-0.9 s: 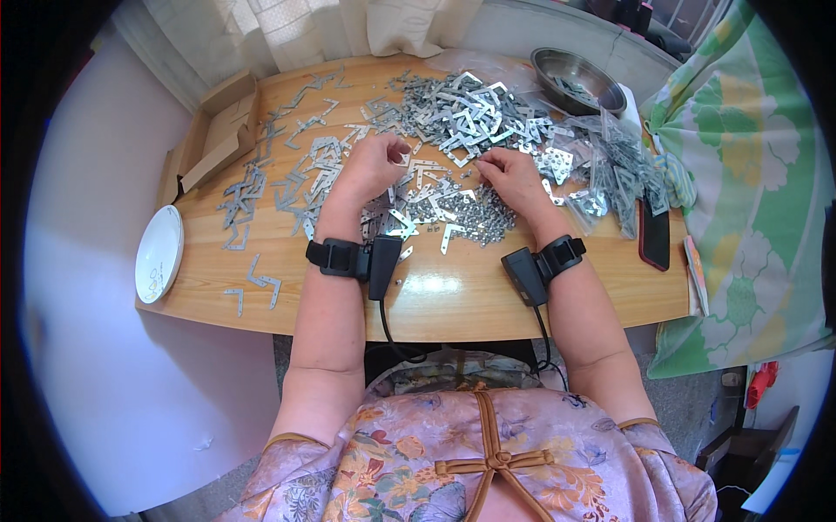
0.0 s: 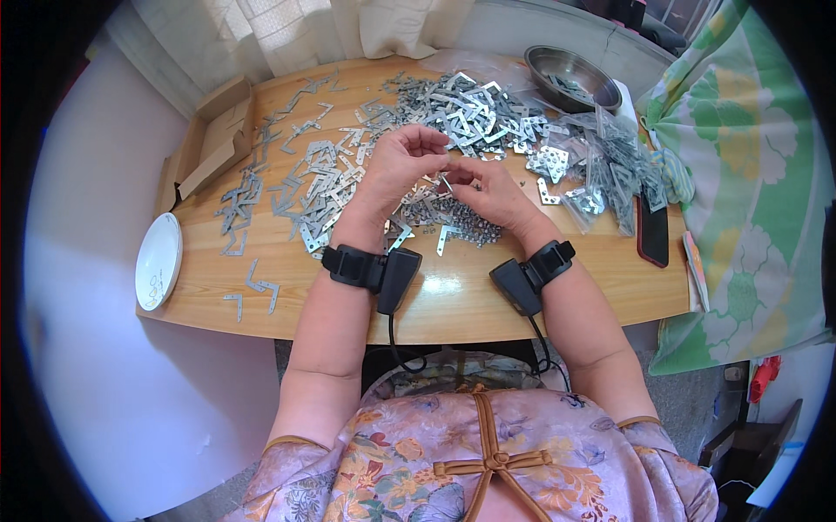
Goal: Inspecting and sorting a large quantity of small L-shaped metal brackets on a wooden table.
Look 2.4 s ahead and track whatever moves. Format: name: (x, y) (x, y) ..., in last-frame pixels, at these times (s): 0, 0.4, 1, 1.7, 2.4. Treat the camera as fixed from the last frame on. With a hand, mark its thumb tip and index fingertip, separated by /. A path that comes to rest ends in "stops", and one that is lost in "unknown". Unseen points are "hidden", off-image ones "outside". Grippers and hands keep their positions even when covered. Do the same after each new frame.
small L-shaped metal bracket: (444, 180) (448, 170) (459, 163) (433, 171) (435, 162)
left hand: (447, 158)/(448, 141) (446, 151)/(444, 138) (461, 159)/(462, 166) (441, 146)/(449, 159) (438, 148)/(445, 149)
right hand: (450, 190)/(439, 171) (454, 186)/(438, 170) (463, 161)/(458, 152) (462, 204)/(467, 197) (462, 198)/(466, 191)

